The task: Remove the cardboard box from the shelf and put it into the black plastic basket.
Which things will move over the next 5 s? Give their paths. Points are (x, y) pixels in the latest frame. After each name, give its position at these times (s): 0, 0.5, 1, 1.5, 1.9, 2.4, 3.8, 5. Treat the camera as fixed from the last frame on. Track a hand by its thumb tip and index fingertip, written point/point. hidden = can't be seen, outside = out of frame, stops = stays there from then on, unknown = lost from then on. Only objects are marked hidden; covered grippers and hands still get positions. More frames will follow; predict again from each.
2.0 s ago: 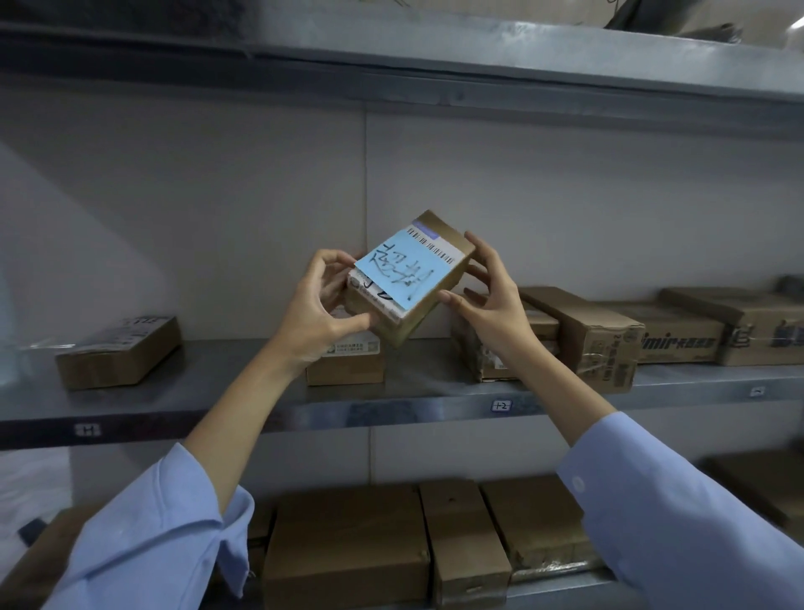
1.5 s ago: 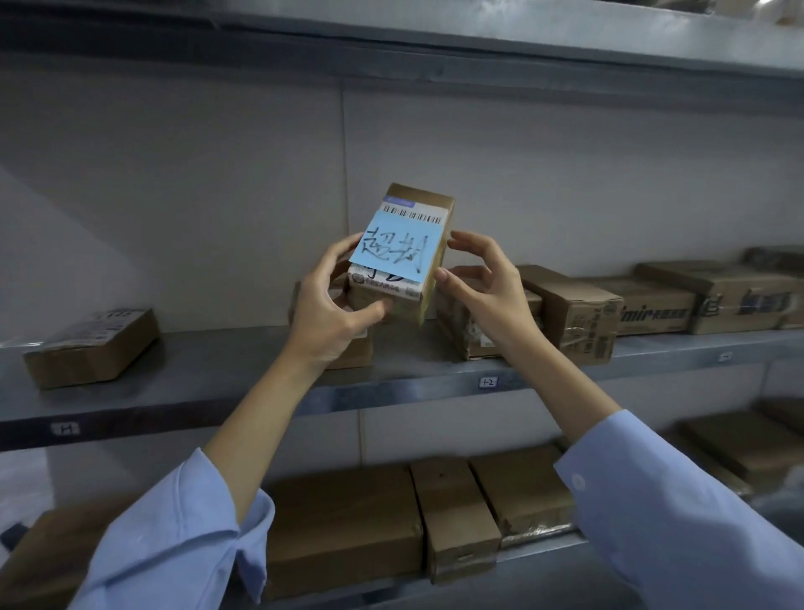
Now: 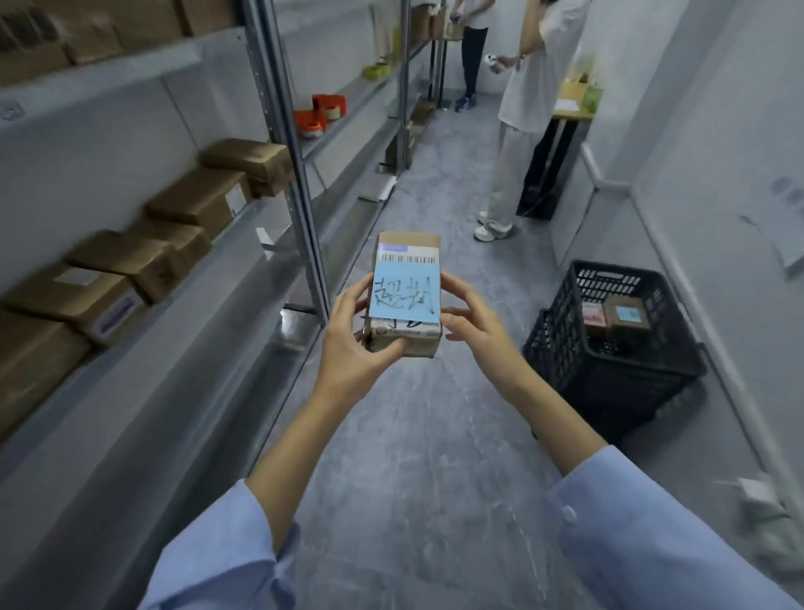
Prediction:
small cardboard box with blue note: (406, 293) (635, 271) (663, 217) (656, 242) (636, 284) (591, 318) (621, 261) hidden
left hand: (405, 338)/(377, 274) (577, 313)/(556, 269) (623, 267)/(611, 237) (640, 276)/(627, 256) (608, 276)/(595, 263) (575, 297)/(568, 281) (598, 237)/(585, 219) (322, 114)/(249, 63)
right hand: (436, 311)/(437, 272) (589, 314)/(605, 270) (621, 266)/(642, 236) (635, 283)/(654, 264) (627, 312)/(640, 294) (585, 340)/(597, 326) (603, 255)/(610, 246) (327, 107)/(284, 74)

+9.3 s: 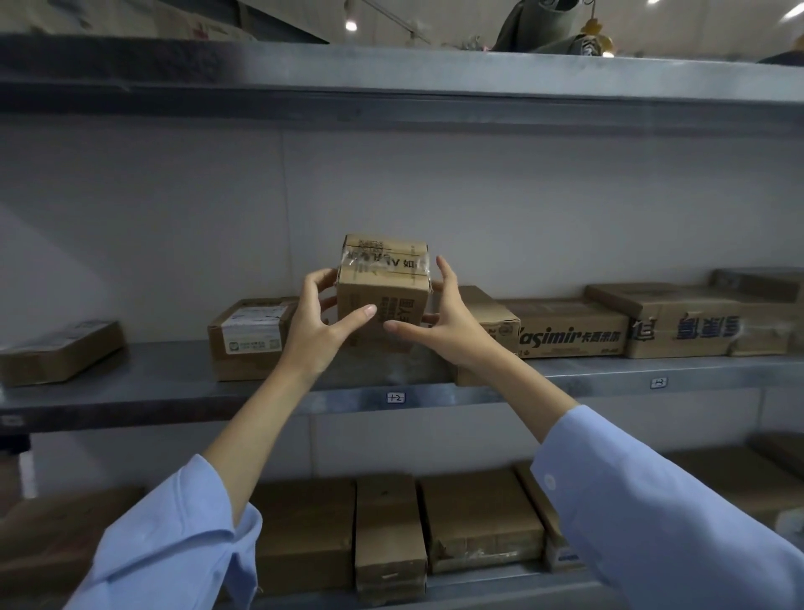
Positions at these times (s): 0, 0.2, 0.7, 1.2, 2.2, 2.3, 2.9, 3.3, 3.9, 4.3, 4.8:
small taped printed box with white label: (383, 287) (381, 284) (378, 309) (388, 334) (411, 335) stops
long cardboard box with blue note: (490, 327) (490, 327) (490, 327) (490, 327) (490, 327) (490, 327) (486, 334) (494, 328) (512, 284) (508, 253) (510, 255)
left hand: (372, 307)/(340, 270) (372, 303)/(343, 266) (367, 329)/(337, 290) (379, 355)/(358, 308) (394, 331)/(374, 291) (413, 329)/(392, 288) (480, 331)/(446, 294) (486, 329)/(453, 289) (505, 303)/(472, 259) (501, 321)/(461, 252) (499, 303)/(466, 244)
right hand: (386, 323)/(431, 260) (385, 304)/(400, 271) (402, 325)/(420, 289) (403, 345)/(420, 299) (435, 295)/(445, 261) (454, 297)/(469, 262) (496, 346)/(497, 302) (503, 340)/(506, 296) (514, 328)/(530, 261) (512, 316)/(537, 247) (506, 309)/(531, 242)

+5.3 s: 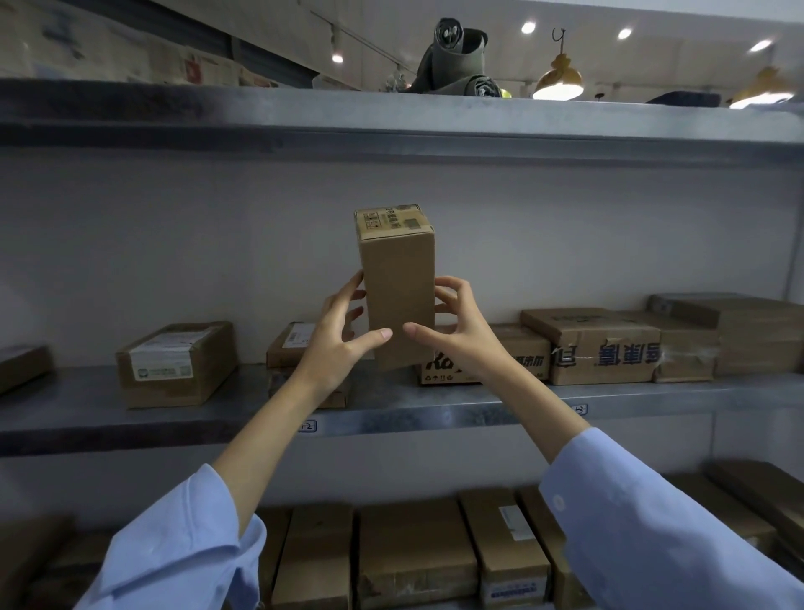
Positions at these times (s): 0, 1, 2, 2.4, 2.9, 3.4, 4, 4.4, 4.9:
long cardboard box with blue note: (397, 285) (396, 290) (406, 306) (399, 314) (379, 292) (366, 292) (424, 307) (431, 325) (423, 332)
left hand: (394, 323)/(363, 268) (390, 323)/(362, 286) (384, 347)/(372, 296) (368, 325)/(336, 255) (333, 302)/(302, 260) (316, 305)/(287, 264) (340, 327)/(335, 289) (361, 364)/(366, 298) (380, 375)/(384, 302)
right hand: (404, 323)/(432, 279) (404, 332)/(429, 288) (412, 358)/(430, 287) (431, 374)/(432, 297) (455, 318)/(468, 278) (456, 292)/(448, 272) (461, 319)/(494, 273) (476, 327)/(495, 281) (471, 325)/(491, 281)

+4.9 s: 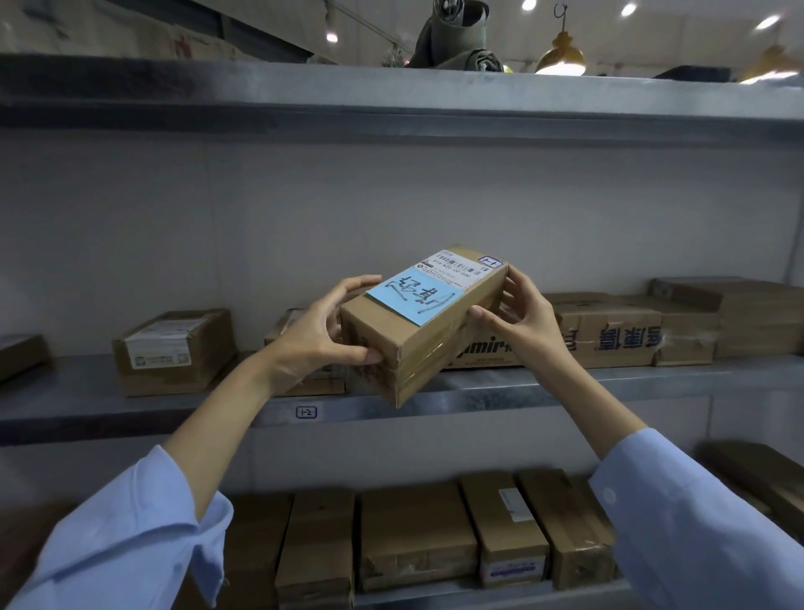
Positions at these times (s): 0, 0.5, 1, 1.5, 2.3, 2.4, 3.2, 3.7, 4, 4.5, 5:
long cardboard box with blue note: (423, 317) (426, 302) (424, 286) (430, 317) outside outside hidden hidden hidden hidden hidden
left hand: (380, 361)/(383, 286) (400, 350)/(392, 281) (420, 339)/(394, 278) (425, 371)/(397, 314) outside outside unknown
right hand: (471, 309)/(491, 264) (461, 310)/(483, 261) (454, 303)/(455, 271) (423, 375)/(449, 304) outside outside unknown

